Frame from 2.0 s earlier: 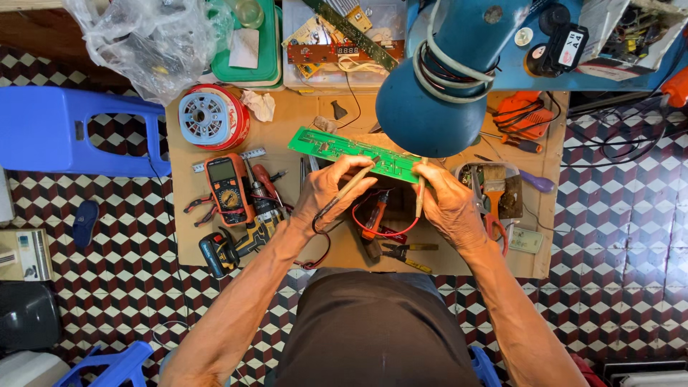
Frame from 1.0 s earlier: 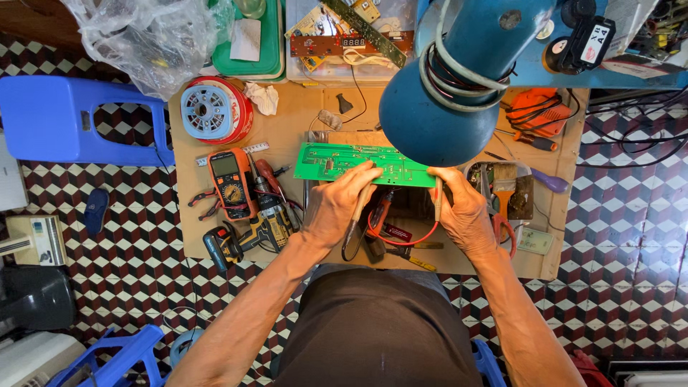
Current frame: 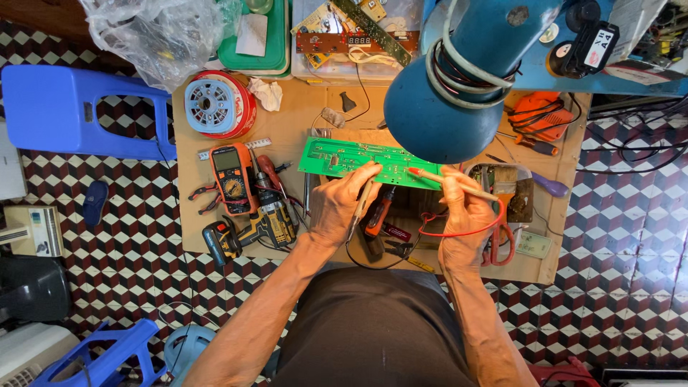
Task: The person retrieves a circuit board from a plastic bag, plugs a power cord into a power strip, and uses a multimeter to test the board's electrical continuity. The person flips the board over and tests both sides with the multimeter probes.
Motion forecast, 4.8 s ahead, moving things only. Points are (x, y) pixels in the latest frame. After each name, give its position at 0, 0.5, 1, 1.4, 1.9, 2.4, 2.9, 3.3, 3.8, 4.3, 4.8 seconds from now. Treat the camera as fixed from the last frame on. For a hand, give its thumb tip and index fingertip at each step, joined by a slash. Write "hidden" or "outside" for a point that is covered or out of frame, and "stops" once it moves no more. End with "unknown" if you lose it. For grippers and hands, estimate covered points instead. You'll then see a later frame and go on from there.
beige test probe with red lead: (454, 184) (475, 188) (448, 181) (446, 187) (446, 188) (447, 188) (446, 188) (445, 187) (447, 182) stops
beige test probe with black lead: (361, 203) (362, 206) (362, 205) (363, 207) (363, 206) (364, 206) (365, 206) (356, 199) (345, 173) (349, 173) (353, 174)
left hand: (379, 186)/(377, 168) (378, 190)/(376, 172) (376, 191)/(374, 172) (376, 192)/(376, 173) (377, 191)/(377, 175) (377, 190)/(377, 175) (377, 192)/(377, 175) (376, 192)/(373, 170) (375, 172)/(378, 167) (382, 175)/(384, 170) (385, 176)/(385, 170)
right hand: (449, 181)/(446, 173) (465, 184)/(461, 175) (440, 174)/(426, 173) (439, 185)/(430, 178) (430, 183)/(426, 178) (432, 181)/(423, 179) (431, 182)/(422, 179) (429, 180)/(420, 176) (430, 173)/(424, 171) stops

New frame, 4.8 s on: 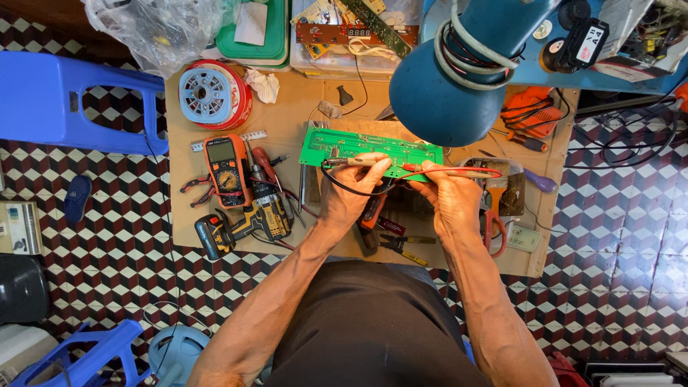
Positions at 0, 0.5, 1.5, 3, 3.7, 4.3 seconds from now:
beige test probe with red lead: (447, 171) (447, 170) (450, 162) (457, 167) (450, 187) hidden
beige test probe with black lead: (354, 162) (353, 161) (361, 146) (357, 226) hidden hidden
left hand: (386, 165)/(386, 159) (385, 163)/(386, 158) (386, 149)/(385, 148) (370, 205)/(373, 191) (361, 189)/(371, 146) (370, 175)/(364, 164)
right hand: (429, 163)/(423, 163) (429, 162)/(423, 162) (430, 154)/(430, 152) (435, 155)/(433, 154) (436, 182)/(430, 187) (534, 183)/(530, 174)

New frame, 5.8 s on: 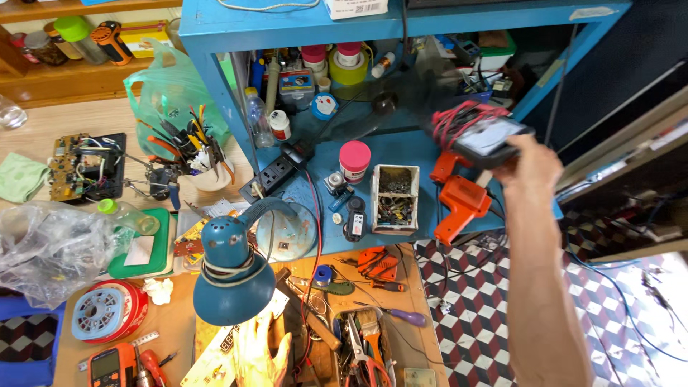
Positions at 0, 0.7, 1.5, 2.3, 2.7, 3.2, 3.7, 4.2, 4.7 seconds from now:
black analog multimeter: (479, 133) (577, 370) outside outside outside outside outside outside (165, 326)
pair of red and black multimeter probes: (457, 118) (475, 344) outside outside outside outside outside outside outside
left hand: (288, 334)/(266, 311) (316, 365)/(319, 342) outside outside outside outside outside outside (150, 313)/(153, 301)
right hand: (514, 135)/(516, 134) (638, 297)/(638, 265) outside outside outside outside outside outside outside

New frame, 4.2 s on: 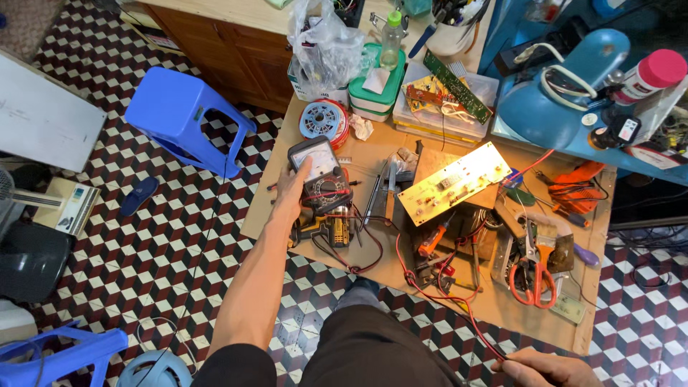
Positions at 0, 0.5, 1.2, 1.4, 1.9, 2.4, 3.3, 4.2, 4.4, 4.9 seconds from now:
green and yellow circuit board: (455, 184) (455, 184) (455, 184) (455, 184) (455, 184) (455, 184) (454, 194) (462, 193) (467, 193) (470, 190)
black analog multimeter: (319, 174) (369, 150) stops
pair of red and black multimeter probes: (516, 368) (511, 336) (458, 206) (424, 201) (440, 225) (520, 222) (515, 223) (504, 200) (510, 198) (514, 195)
left hand: (310, 160)/(301, 157) (369, 132)/(363, 127) (442, 208)/(457, 247) (437, 196)/(454, 212) (462, 232)/(451, 217) (517, 274)/(490, 275) (427, 193)/(403, 183) (436, 213)/(425, 205) (443, 214)/(431, 208) (447, 213)/(438, 212)
right hand: (510, 363)/(507, 368) (497, 358)/(489, 353) (436, 271)/(419, 248) (432, 275)/(408, 249) (458, 254)/(441, 251) (516, 222)/(507, 221) (497, 220)/(491, 228) (489, 198)/(481, 202) (500, 191)/(488, 204) (504, 194)/(492, 201)

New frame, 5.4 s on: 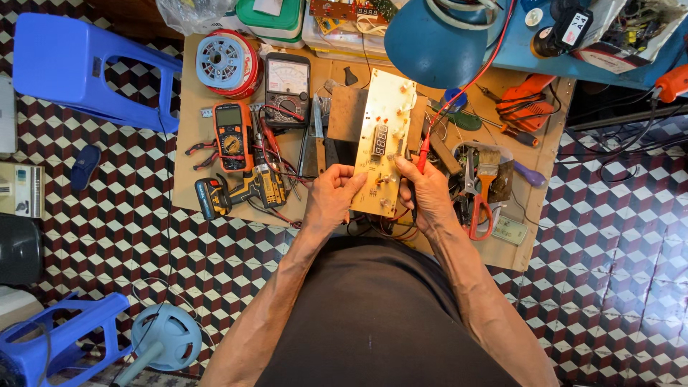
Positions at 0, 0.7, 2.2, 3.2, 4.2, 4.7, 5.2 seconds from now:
green and yellow circuit board: (383, 143) (381, 146) (390, 142) (394, 142) (394, 140) (395, 141) (399, 142)
pair of red and black multimeter probes: (423, 157) (424, 155) (423, 156) (435, 157) (436, 153) stops
left hand: (361, 175)/(360, 175) (362, 180)/(364, 182) (379, 166)/(384, 143) (375, 157)/(387, 155) (375, 154)/(386, 153) (375, 152)/(386, 152) (385, 152)/(385, 135)
right hand: (401, 159)/(398, 165) (407, 160)/(398, 163) (401, 160)/(406, 140) (410, 161)/(408, 154) (411, 158)/(408, 155) (411, 157)/(408, 156) (414, 154)/(410, 150)

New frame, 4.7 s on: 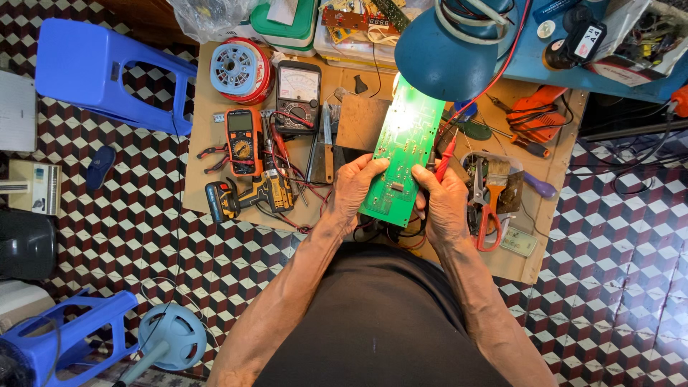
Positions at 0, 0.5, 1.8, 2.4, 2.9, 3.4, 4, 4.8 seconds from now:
green and yellow circuit board: (403, 151) (408, 152) (434, 150) (435, 155) (437, 155) (443, 151) (445, 152) (439, 150)
pair of red and black multimeter probes: (444, 162) (446, 159) (441, 182) (444, 182) hidden hidden hidden hidden
left hand: (383, 161)/(394, 161) (393, 161)/(394, 144) (403, 176)/(404, 151) (420, 182)/(418, 149) (424, 193)/(421, 150) (415, 198)/(414, 163) (418, 201)/(411, 171) (406, 203)/(403, 172)
right hand: (419, 167)/(416, 166) (421, 165)/(418, 160) (444, 155)/(427, 153) (459, 164)/(435, 153) (466, 168)/(441, 152) (462, 173)/(432, 147) (465, 178)/(444, 155) (422, 186)/(413, 143)

